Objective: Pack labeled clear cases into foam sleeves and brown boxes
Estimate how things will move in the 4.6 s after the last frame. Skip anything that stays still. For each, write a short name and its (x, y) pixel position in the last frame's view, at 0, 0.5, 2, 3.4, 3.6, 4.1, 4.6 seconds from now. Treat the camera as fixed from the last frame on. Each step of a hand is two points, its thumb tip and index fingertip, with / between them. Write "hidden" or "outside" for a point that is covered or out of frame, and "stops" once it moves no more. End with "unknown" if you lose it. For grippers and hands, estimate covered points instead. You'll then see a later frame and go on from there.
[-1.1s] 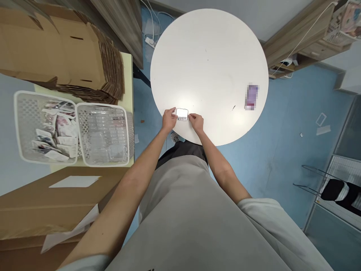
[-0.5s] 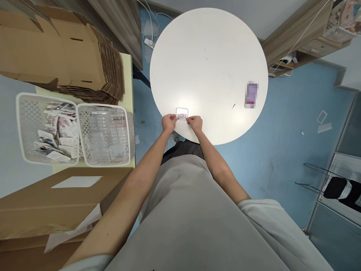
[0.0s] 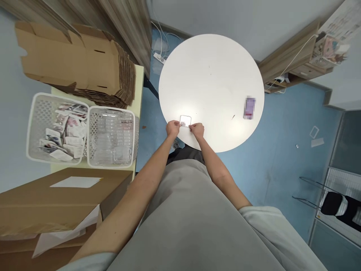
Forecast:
small clear plastic case with label: (185, 121) (185, 121) (175, 109) stops
white foam wrapping sheet: hidden hidden (28, 247) outside (18, 256) (153, 115) (213, 87)
left hand: (180, 124)/(180, 123) (180, 125)/(181, 123) (35, 252)/(19, 247) outside/(40, 258) outside/(18, 236) (139, 116)/(133, 100) (213, 70)/(210, 69)
right hand: (190, 125)/(189, 131) (190, 126)/(189, 129) outside outside outside/(49, 195) (233, 128)/(227, 128) (231, 138)/(229, 141)

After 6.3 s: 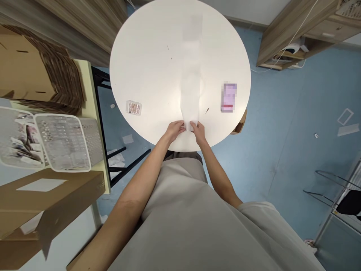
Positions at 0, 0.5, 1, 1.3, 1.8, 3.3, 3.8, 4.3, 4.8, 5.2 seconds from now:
white foam wrapping sheet: (192, 79) (195, 82) (197, 83) (194, 86) (187, 87) (178, 98) (174, 94) (192, 100) (184, 99) (184, 100)
left hand: (186, 120)/(186, 122) (184, 121)/(180, 119) (186, 123)/(184, 123) (174, 118)/(171, 119) (169, 131)/(169, 128) (165, 127)/(166, 128) (166, 128)/(167, 129) (178, 114)/(173, 110) (173, 104)/(174, 104) (168, 100)/(166, 95)
right hand: (190, 121)/(190, 123) (191, 119)/(191, 121) (184, 122)/(184, 123) (195, 120)/(196, 120) (188, 119)/(192, 123) (186, 117)/(189, 117) (190, 93)/(190, 98) (205, 108)/(204, 111) (201, 103)/(199, 107) (200, 104)/(201, 105)

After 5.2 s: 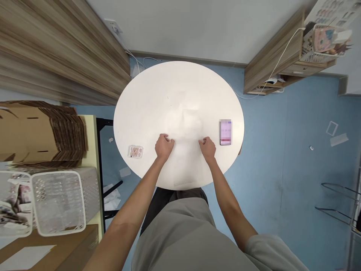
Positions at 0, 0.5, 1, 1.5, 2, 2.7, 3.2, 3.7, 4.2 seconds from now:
small clear plastic case with label: (135, 151) (135, 151) (135, 151) (135, 151) (139, 153) (181, 170) (181, 172) (180, 174) hidden
white foam wrapping sheet: (186, 138) (184, 137) (179, 136) (183, 141) (187, 145) (189, 141) (190, 143) (183, 148) (180, 142)
left hand: (171, 140)/(168, 135) (187, 137)/(181, 112) (184, 144)/(175, 122) (184, 166)/(182, 145) (150, 159)/(142, 141) (179, 177)/(181, 164) (179, 178)/(181, 166) (181, 177)/(181, 166) (174, 173)/(174, 172)
right hand: (201, 139)/(201, 139) (182, 127)/(184, 116) (180, 129)/(185, 116) (182, 165)/(188, 150) (188, 171)/(200, 158) (202, 178)/(205, 176) (202, 177)/(202, 176) (187, 182)/(185, 181) (175, 181)/(174, 181)

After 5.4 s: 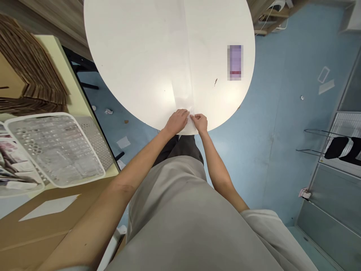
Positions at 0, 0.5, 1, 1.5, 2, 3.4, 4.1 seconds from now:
white foam wrapping sheet: (182, 75) (183, 74) (181, 74) (182, 70) (179, 70) (176, 70) (181, 85)
left hand: (187, 119)/(190, 113) (181, 130)/(189, 114) (183, 126)/(187, 113) (184, 113)/(183, 111) (179, 109)/(178, 111) (177, 97)/(174, 98) (183, 117)/(186, 105)
right hand: (191, 115)/(193, 117) (190, 116)/(194, 114) (198, 122)/(188, 114) (189, 112)/(191, 114) (190, 109)/(192, 109) (188, 92)/(188, 89) (189, 115)/(185, 106)

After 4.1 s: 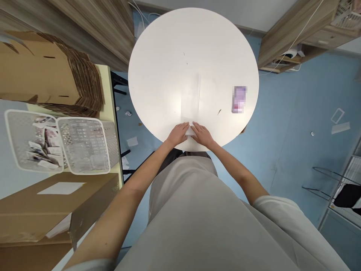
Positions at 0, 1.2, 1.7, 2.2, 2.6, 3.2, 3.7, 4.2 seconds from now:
white foam wrapping sheet: (190, 109) (193, 105) (189, 115) (190, 113) (189, 115) stops
left hand: (186, 135)/(190, 125) (187, 128)/(193, 117) (188, 132)/(189, 126) (182, 121)/(185, 120) (186, 128)/(191, 120) (186, 127)/(189, 123) (187, 118)/(185, 112) (188, 127)/(185, 124)
right hand: (191, 135)/(190, 126) (192, 127)/(191, 119) (192, 132)/(192, 127) (193, 117)/(193, 114) (193, 128)/(190, 120) (192, 127)/(192, 124) (194, 119)/(193, 113) (192, 114)/(190, 109)

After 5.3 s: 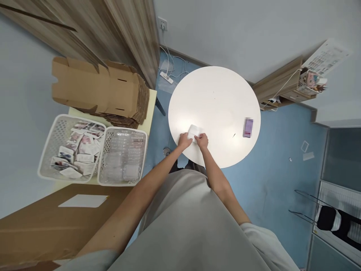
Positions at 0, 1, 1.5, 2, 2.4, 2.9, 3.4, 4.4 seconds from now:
white foam wrapping sheet: (194, 133) (182, 124) stops
flat brown cardboard box blank: (96, 87) (96, 87) (98, 89) (100, 91) (98, 90) (82, 66) (209, 84) (209, 128)
left hand: (192, 139)/(189, 134) (148, 109)/(139, 99) unknown
right hand: (196, 136)/(198, 136) (176, 121)/(174, 118) (150, 118)/(147, 111) (146, 119)/(142, 113) (141, 125)/(133, 117) (136, 125)/(132, 119) (216, 128)/(213, 119) (216, 128)/(217, 121)

